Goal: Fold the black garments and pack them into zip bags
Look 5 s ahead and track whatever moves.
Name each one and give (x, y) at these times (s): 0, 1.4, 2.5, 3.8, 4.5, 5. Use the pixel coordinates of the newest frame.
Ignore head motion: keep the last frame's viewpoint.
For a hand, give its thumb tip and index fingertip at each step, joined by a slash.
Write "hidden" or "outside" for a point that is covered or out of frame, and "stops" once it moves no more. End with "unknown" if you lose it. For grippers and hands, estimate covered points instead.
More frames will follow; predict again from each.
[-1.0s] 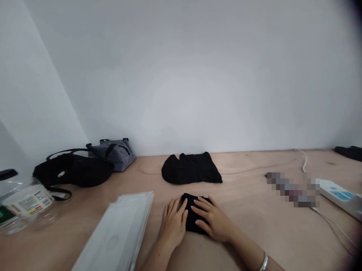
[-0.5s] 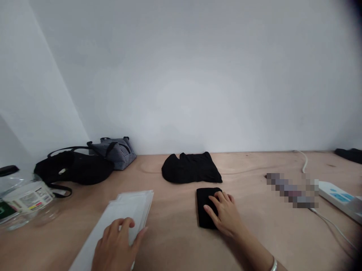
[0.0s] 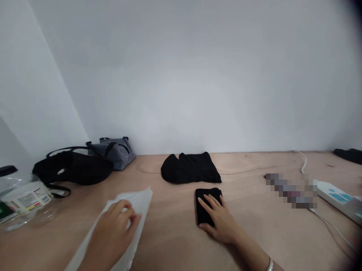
folded black garment: (209, 208) (205, 213) (196, 217) (193, 211) (197, 208) (196, 212)
frosted zip bag with logo: (112, 232) (176, 214) (188, 205) (191, 209) (196, 207) (196, 209)
left hand: (139, 215)/(134, 223) (191, 202)/(196, 208) (198, 232)/(203, 212) (181, 224)/(186, 214) (165, 227)/(174, 222) (166, 226)/(172, 227)
right hand: (202, 227)/(199, 200) (193, 218)/(189, 199) (198, 231)/(194, 210) (213, 214)/(210, 214) (173, 230)/(176, 232) (227, 230)/(226, 233)

